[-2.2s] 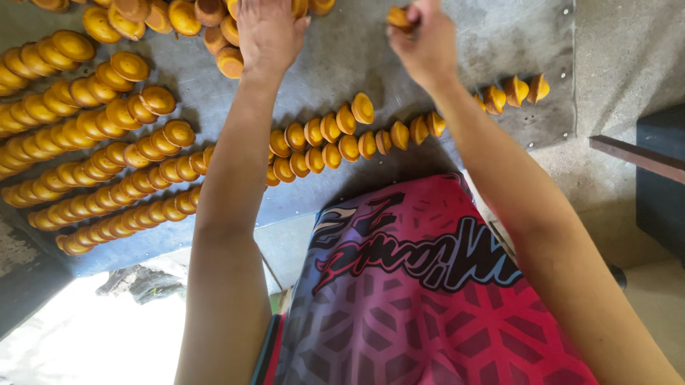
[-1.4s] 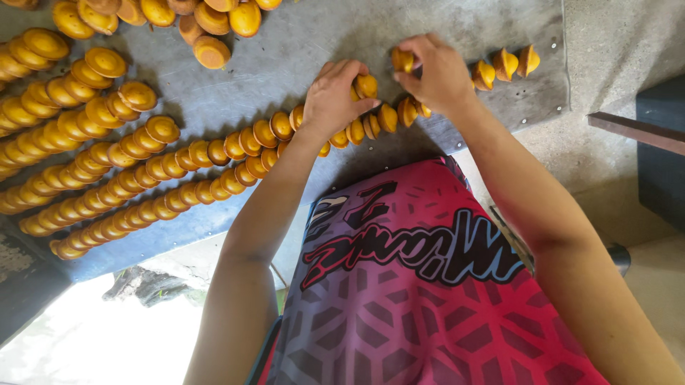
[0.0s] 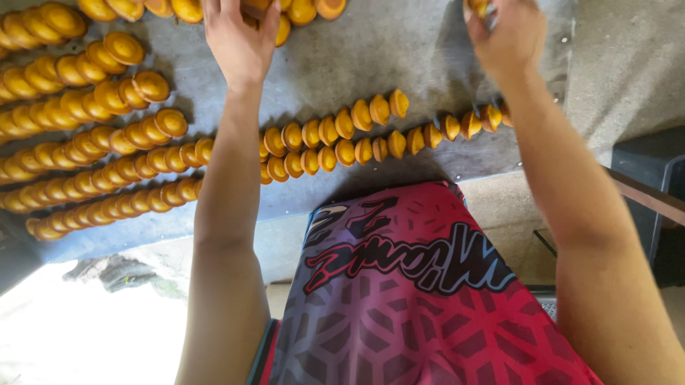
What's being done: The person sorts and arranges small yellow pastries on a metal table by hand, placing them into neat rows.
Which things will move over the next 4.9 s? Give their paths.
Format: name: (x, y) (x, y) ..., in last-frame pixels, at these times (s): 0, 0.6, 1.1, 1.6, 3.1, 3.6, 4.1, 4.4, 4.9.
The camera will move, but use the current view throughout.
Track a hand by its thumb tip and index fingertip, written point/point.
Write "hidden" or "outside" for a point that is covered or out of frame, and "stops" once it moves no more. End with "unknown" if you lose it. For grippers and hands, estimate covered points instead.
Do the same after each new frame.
small yellow pastry: hidden (445, 94) (418, 89) stops
small yellow pastry: (477, 5) (476, 80) (438, 87) stops
small yellow pastry: (249, 53) (249, 53) (249, 53) (232, 53) (497, 93) (480, 85) (456, 73) stops
small yellow pastry: hidden hidden hidden hidden (530, 91) (504, 81) (475, 69) stops
small yellow pastry: hidden hidden hidden hidden hidden hidden (238, 17) outside (550, 37)
left hand: (283, 10)/outside (431, 108)/(425, 79) (344, 73)/(324, 34) (253, 64)/(208, 41) (481, 110)/(486, 66) (282, 42)/(251, 5) (253, 40)/(246, 15) outside (523, 64)/(520, 28)
right hand: (477, 19)/(490, 4) (457, 89)/(465, 72) (438, 60)/(450, 40) unknown

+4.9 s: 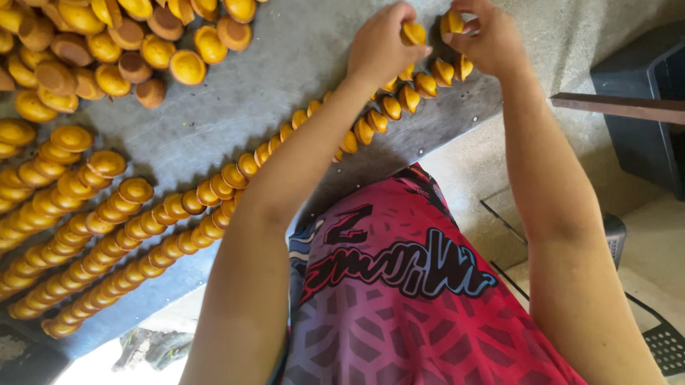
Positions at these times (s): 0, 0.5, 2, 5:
small yellow pastry: (413, 33) (434, 38) (300, 70) hidden
small yellow pastry: (452, 24) (463, 15) (310, 66) hidden
left hand: (426, 49)/(411, 18) (426, 71)/(416, 20) (201, 187)/(169, 172) unknown
right hand: (447, 37)/(457, 6) (447, 35)/(450, 17) (455, 148)/(472, 133) unknown

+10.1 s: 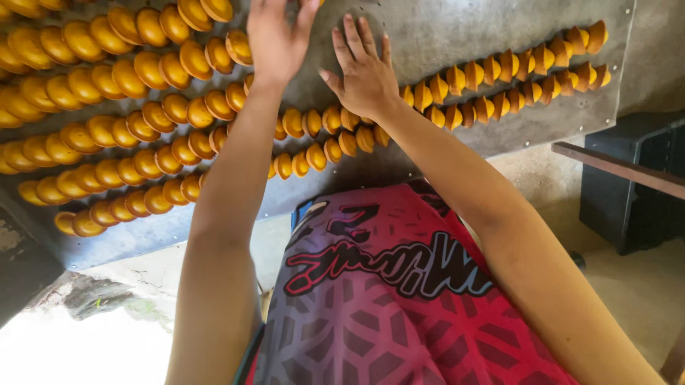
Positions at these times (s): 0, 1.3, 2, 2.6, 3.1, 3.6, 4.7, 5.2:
small yellow pastry: hidden (337, 30) (297, 77) stops
small yellow pastry: hidden hidden hidden hidden hidden (311, 61) (327, 81) (327, 81)
small yellow pastry: hidden hidden hidden hidden (411, 25) (324, 60) (346, 73) (346, 73)
left hand: (311, 6)/outside (296, 94)/(272, 56) (294, 100)/(272, 57) unknown
right hand: (324, 77)/(337, 33) (338, 46)/(340, 18) (303, 54)/(303, 19) unknown

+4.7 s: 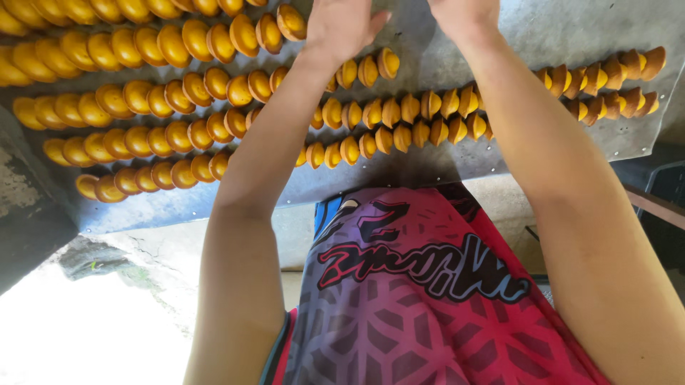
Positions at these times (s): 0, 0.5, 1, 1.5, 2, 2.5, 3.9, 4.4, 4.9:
small yellow pastry: hidden hidden (398, 54) (422, 62) stops
small yellow pastry: hidden (425, 9) (435, 44) (446, 58) stops
small yellow pastry: hidden hidden hidden hidden hidden (484, 13) (526, 44) stops
small yellow pastry: hidden hidden hidden hidden hidden (548, 32) outside (588, 2) (594, 9)

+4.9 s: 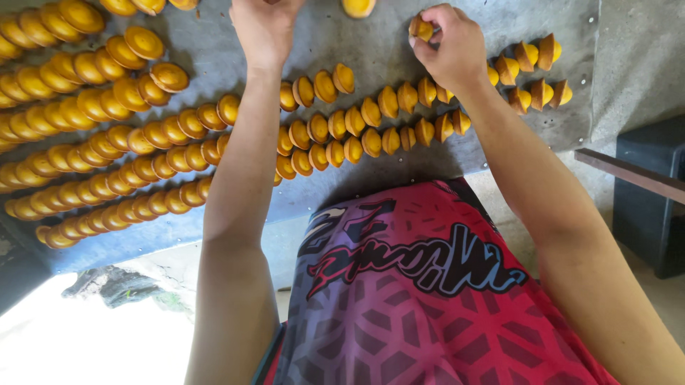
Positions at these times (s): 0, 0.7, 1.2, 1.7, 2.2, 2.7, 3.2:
small yellow pastry: (422, 29) (380, 66) stops
small yellow pastry: (359, 5) (360, 73) (361, 69) (361, 69) (361, 69) (361, 69) hidden
small yellow pastry: hidden hidden hidden (366, 1) (400, 51) (397, 57) (397, 57)
small yellow pastry: hidden hidden outside (464, 15) (421, 45) stops
left hand: outside (363, 87)/(357, 58) unknown
right hand: (415, 38)/(425, 18) (376, 80)/(382, 54) outside (460, 26)/(476, 10) (418, 51)/(430, 30) unknown

